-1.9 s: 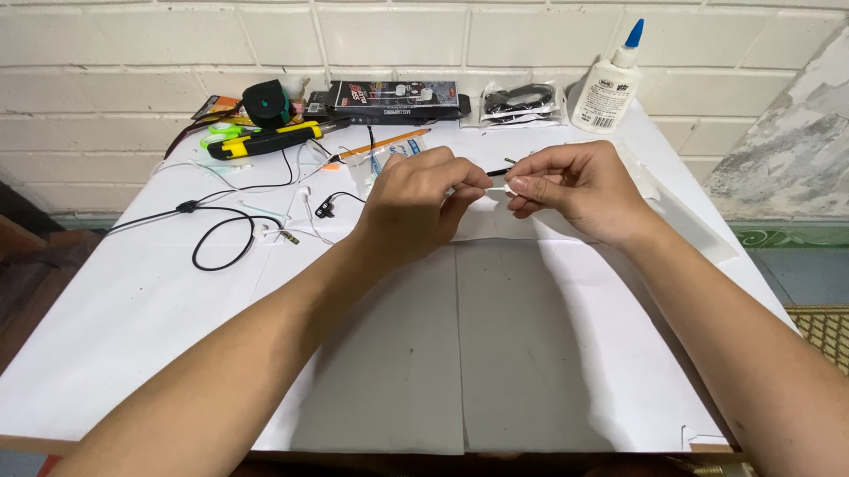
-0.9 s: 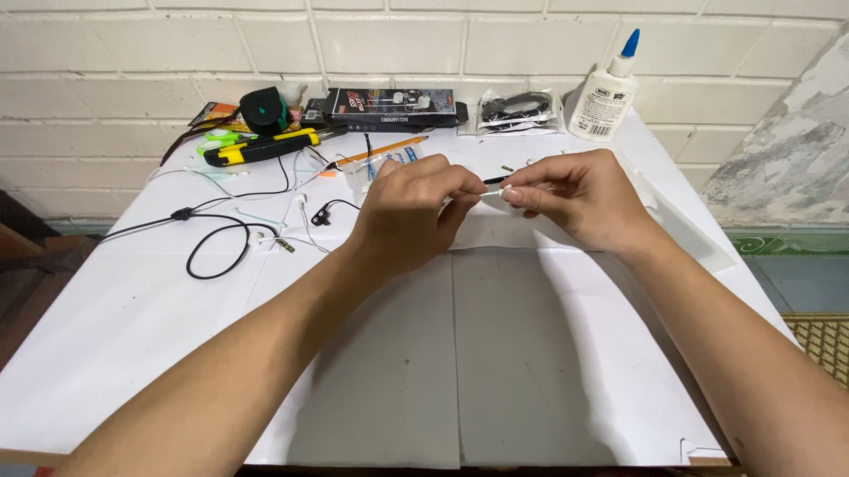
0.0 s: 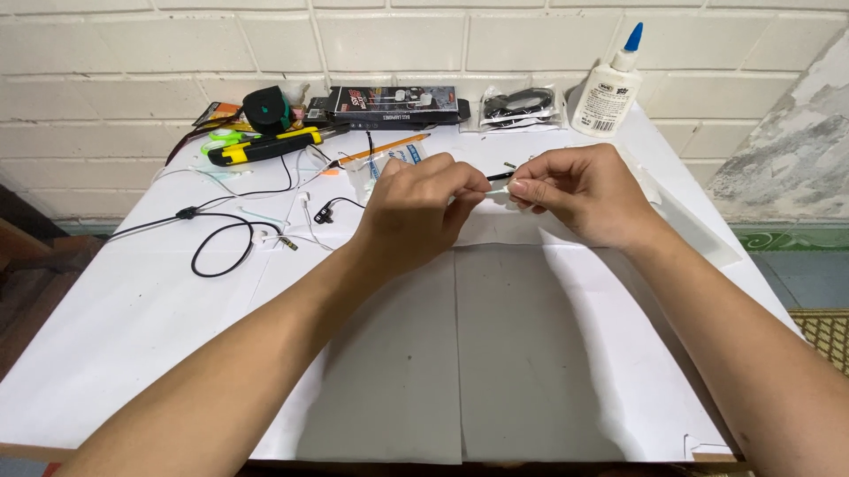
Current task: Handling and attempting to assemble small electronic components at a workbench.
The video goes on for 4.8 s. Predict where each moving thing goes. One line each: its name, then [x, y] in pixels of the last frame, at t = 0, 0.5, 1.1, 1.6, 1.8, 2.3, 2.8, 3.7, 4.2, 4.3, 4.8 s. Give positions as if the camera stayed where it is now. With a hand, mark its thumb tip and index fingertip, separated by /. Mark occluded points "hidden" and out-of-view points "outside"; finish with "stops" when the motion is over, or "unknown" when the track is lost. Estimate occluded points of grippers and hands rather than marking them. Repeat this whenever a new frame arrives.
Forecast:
right hand: [519, 192]/[513, 187] [514, 191]/[508, 196] [505, 204]/[498, 189] [511, 200]/[503, 189] [514, 196]/[505, 187] [516, 188]/[507, 191] [513, 195]/[510, 190] [516, 188]/[510, 196] [515, 186]/[510, 197] [518, 174]/[508, 194] [515, 192]/[509, 194]

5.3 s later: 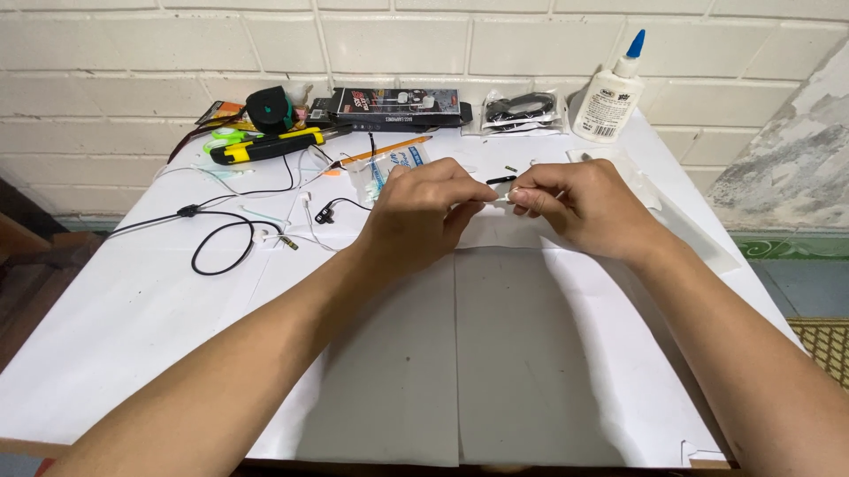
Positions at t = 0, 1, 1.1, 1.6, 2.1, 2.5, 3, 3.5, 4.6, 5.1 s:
right hand: [520, 195]/[517, 204] [519, 193]/[517, 210] [517, 193]/[515, 212] [518, 192]/[517, 212] [519, 201]/[507, 189] [516, 206]/[515, 187] [517, 197]/[519, 198] [517, 201]/[522, 202] [520, 205]/[515, 203] [522, 211]/[512, 212]

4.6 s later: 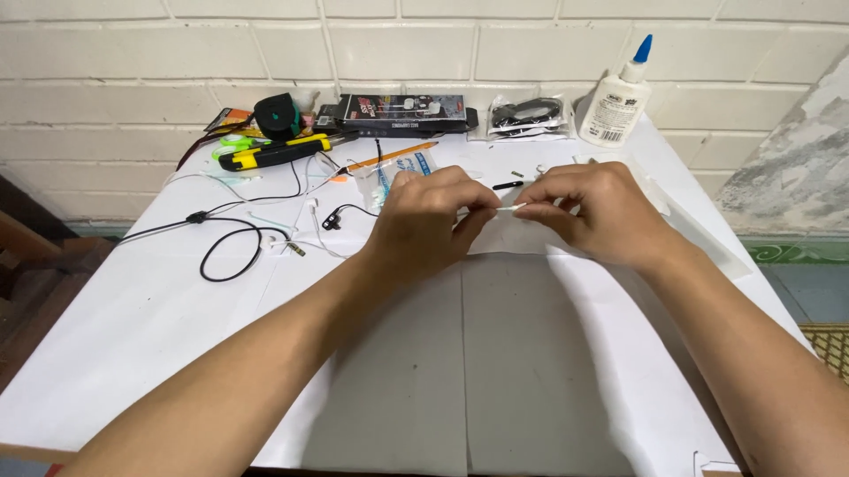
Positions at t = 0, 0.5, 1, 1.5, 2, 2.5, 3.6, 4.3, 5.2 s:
cotton swab: [499, 209] [502, 210] [502, 203] [500, 208] [420, 139] [473, 196] hidden hidden [476, 193]
black earbud stem: [508, 186] [508, 186] [508, 186] [508, 186] [508, 186] [508, 186] [522, 192] [534, 197] [508, 221]
left hand: [489, 205]/[492, 208] [490, 207]/[495, 206] [489, 199]/[494, 202] [486, 202]/[493, 206] [421, 157]/[422, 138] [447, 206]/[461, 207] [510, 188]/[508, 175] [448, 210]/[456, 204] [481, 201]/[486, 164]
right hand: [525, 212]/[521, 210] [527, 217]/[517, 218] [525, 210]/[518, 215] [526, 212]/[522, 217] [690, 142]/[667, 160] [643, 167]/[635, 171] [532, 204]/[521, 188] [545, 206]/[546, 201] [508, 244]/[511, 234]

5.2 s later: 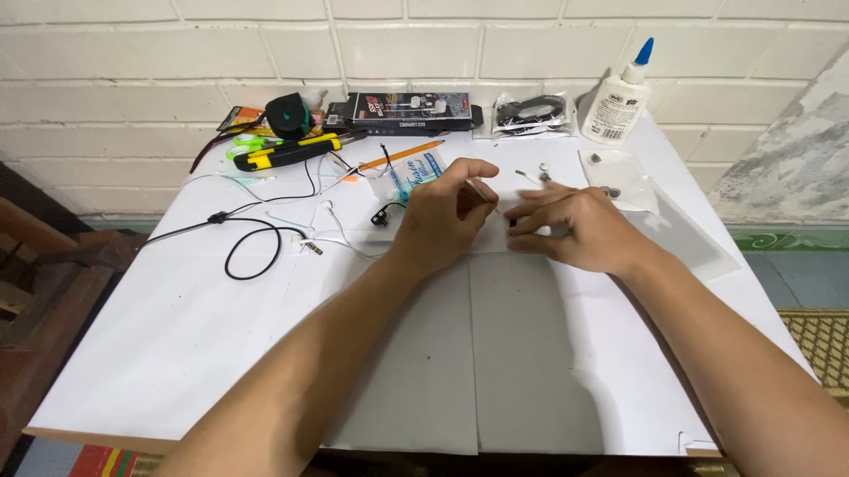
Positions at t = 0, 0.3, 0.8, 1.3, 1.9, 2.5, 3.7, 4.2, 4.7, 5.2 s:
cotton swab: [482, 196] hidden hidden hidden [499, 198] [508, 202] [521, 219] [519, 223] [520, 222] [519, 209]
black earbud stem: [512, 223] [511, 221] [513, 218] [516, 219] [546, 227] [546, 227] [542, 227] stops
left hand: [487, 204]/[492, 169] [483, 212]/[500, 194] [490, 204]/[499, 207] [505, 195]/[497, 207] [483, 195]/[488, 194] [499, 196]/[499, 192] [516, 218]/[517, 216] [510, 222]/[515, 219] [512, 220]/[514, 219] [506, 207]/[512, 201]
right hand: [512, 245]/[515, 234] [522, 271]/[511, 247] [527, 269]/[519, 247] [529, 266]/[518, 245] [532, 216]/[536, 196] [538, 198]/[533, 205] [558, 245]/[545, 215] [570, 234]/[559, 214] [552, 260]/[557, 236] [558, 224]/[558, 223]

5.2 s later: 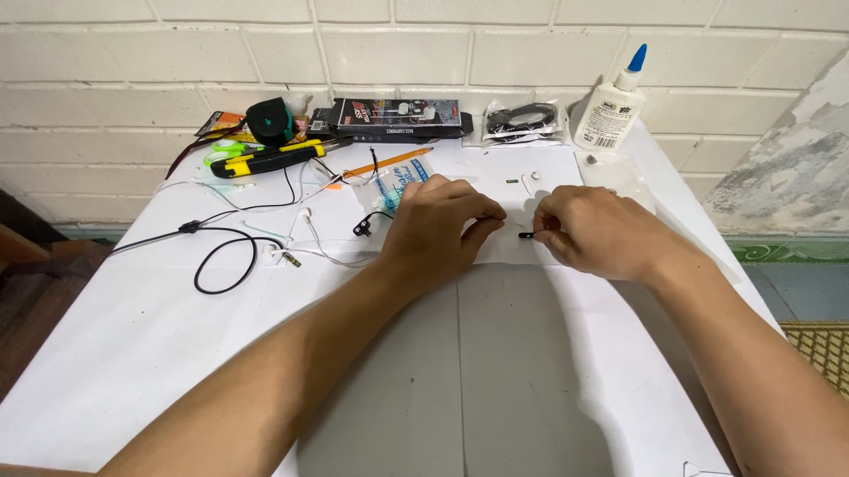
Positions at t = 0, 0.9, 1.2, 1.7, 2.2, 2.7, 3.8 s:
black earbud stem: [529, 235] [525, 208] [520, 213] [530, 206] [532, 206] [541, 200] [520, 229]
left hand: [495, 218]/[501, 212] [493, 205]/[497, 203] stops
right hand: [549, 236]/[549, 235] [540, 223]/[525, 211] [536, 228]/[520, 206] [536, 222]/[526, 201] [532, 230]/[530, 202] [538, 223]/[532, 189] [531, 199]/[520, 202]

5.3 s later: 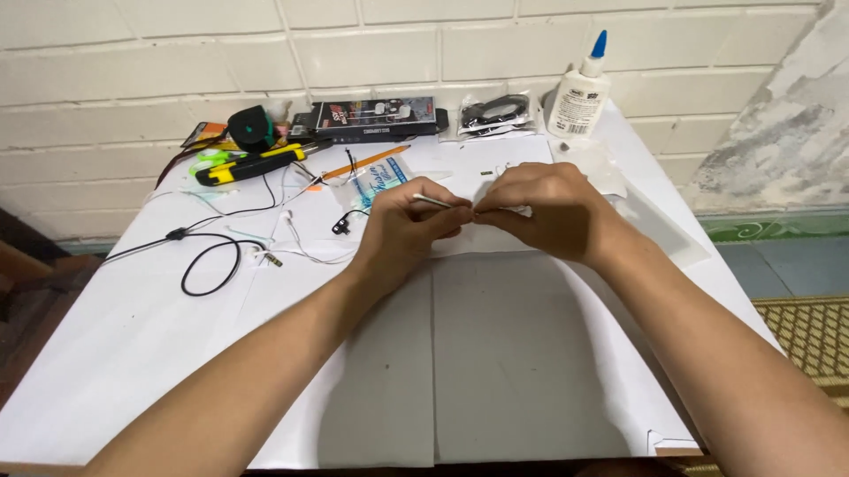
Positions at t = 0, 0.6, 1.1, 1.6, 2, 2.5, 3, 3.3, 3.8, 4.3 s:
cotton swab: [442, 203] [432, 204] [430, 203] [419, 205] [432, 208] [469, 172] [465, 195] [462, 202] [463, 194] [435, 197]
left hand: [469, 214]/[461, 203] [462, 213]/[455, 201] [455, 208]/[452, 199] [457, 202]/[447, 197] [463, 208]/[451, 201] [462, 196]/[455, 181] [455, 203]/[454, 190] [454, 204]/[459, 197] [457, 197]/[464, 194] [447, 187]/[449, 186]
right hand: [487, 215]/[476, 210] [479, 211]/[463, 201] [482, 205]/[470, 204] [467, 197]/[463, 192] [470, 189]/[470, 178] [510, 157]/[507, 156] [488, 184]/[486, 180] [484, 188]/[473, 189] [479, 184]/[470, 191] [511, 222]/[507, 210]

